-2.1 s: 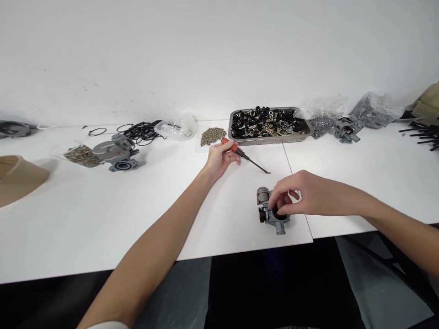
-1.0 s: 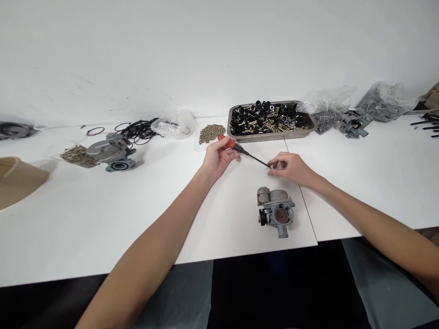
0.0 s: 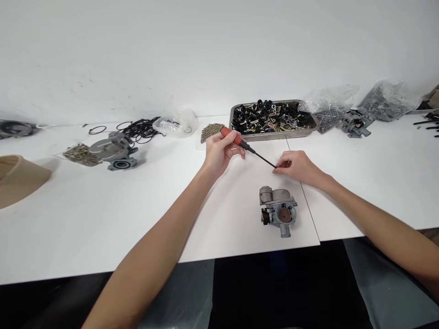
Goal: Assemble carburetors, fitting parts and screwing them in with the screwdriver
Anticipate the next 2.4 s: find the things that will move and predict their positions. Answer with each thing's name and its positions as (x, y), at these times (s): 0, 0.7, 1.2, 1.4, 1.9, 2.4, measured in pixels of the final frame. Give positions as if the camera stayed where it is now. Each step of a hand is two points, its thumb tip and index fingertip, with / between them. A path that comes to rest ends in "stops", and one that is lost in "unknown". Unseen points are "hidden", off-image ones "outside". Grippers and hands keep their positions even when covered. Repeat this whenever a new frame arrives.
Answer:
red-handled screwdriver: (244, 144) (272, 103) (267, 96) (260, 99) hidden (286, 123)
left hand: (241, 128)/(239, 136) (288, 100)/(280, 105) (290, 94)/(302, 93) (280, 83)/(287, 97) unknown
right hand: (273, 171)/(277, 172) (273, 168)/(280, 167) (279, 172)/(282, 171) (289, 205)/(264, 177) (286, 238)/(258, 219) (286, 240)/(260, 219)

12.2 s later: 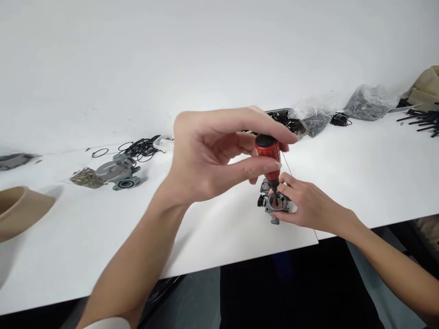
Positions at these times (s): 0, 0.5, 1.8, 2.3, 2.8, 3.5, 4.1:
red-handled screwdriver: (270, 163) (250, 138) (250, 157) stops
grey metal carburetor: (276, 202) (310, 185) (394, 134) stops
grey metal carburetor: (120, 172) (120, 172) (120, 172) (120, 172) (120, 172) (208, 172) (279, 173)
left hand: (282, 167)/(311, 139) (263, 137)/(260, 114) unknown
right hand: (273, 212)/(273, 199) (319, 188)/(310, 181) unknown

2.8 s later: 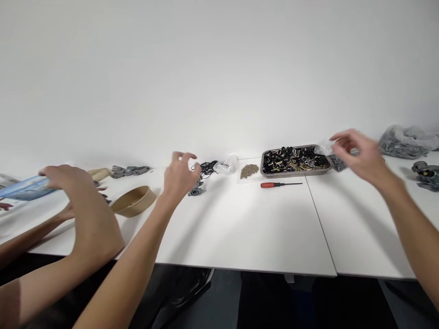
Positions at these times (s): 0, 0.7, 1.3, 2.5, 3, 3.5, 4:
grey metal carburetor: (197, 186) (247, 192) (301, 200) (290, 206) stops
right hand: (334, 150)/(331, 146) (323, 168)/(322, 171) (325, 164)/(320, 171) (292, 162)/(288, 164) (294, 164)/(286, 162) (293, 164)/(289, 162) (292, 164)/(285, 161)

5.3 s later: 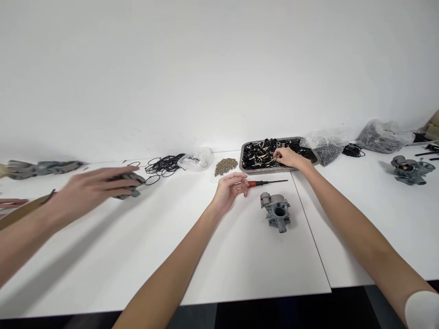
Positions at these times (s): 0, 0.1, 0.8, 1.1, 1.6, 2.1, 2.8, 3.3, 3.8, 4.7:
brass shaft with black lever: hidden hidden (275, 154) (261, 156) (250, 167) (242, 174) (244, 172) (247, 171) (247, 172) (256, 209)
left hand: (245, 178)/(246, 177) (244, 178)/(246, 177) (245, 177)/(245, 176) (248, 174)/(244, 169) (245, 173)/(243, 173) (245, 173)/(242, 175) (245, 171)/(242, 171) (246, 172)/(244, 171) (249, 174)/(247, 169) (258, 204)/(249, 209)
right hand: (278, 159)/(273, 158) (278, 160)/(273, 160) (278, 153)/(278, 157) (266, 155)/(268, 159) (255, 165)/(256, 169) (283, 157)/(278, 154) (265, 164)/(261, 162) (256, 180)/(246, 174) (251, 179)/(244, 172) (269, 186)/(261, 196)

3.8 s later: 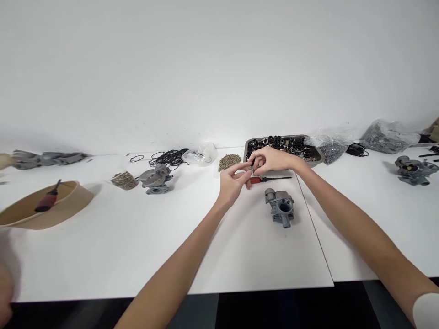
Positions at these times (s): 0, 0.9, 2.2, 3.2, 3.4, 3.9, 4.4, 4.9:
red-handled screwdriver: (263, 179) (263, 179) (263, 179) (263, 180) (261, 180) (208, 157) stops
grey metal carburetor: (281, 207) (283, 208) (279, 218) stops
brass shaft with black lever: (252, 168) (261, 205) (270, 222) stops
left hand: (255, 170)/(252, 164) (263, 199)/(254, 204) (270, 226)/(267, 224) (259, 182)/(259, 180) (258, 182)/(256, 180) (206, 145)/(204, 153) (206, 151)/(203, 156) (208, 152)/(205, 155)
right hand: (256, 175)/(249, 168) (274, 182)/(266, 192) (269, 194)/(264, 203) (303, 153)/(299, 154) (298, 153)/(294, 153) (295, 158)/(295, 159) (292, 152)/(294, 151) (284, 188)/(282, 183)

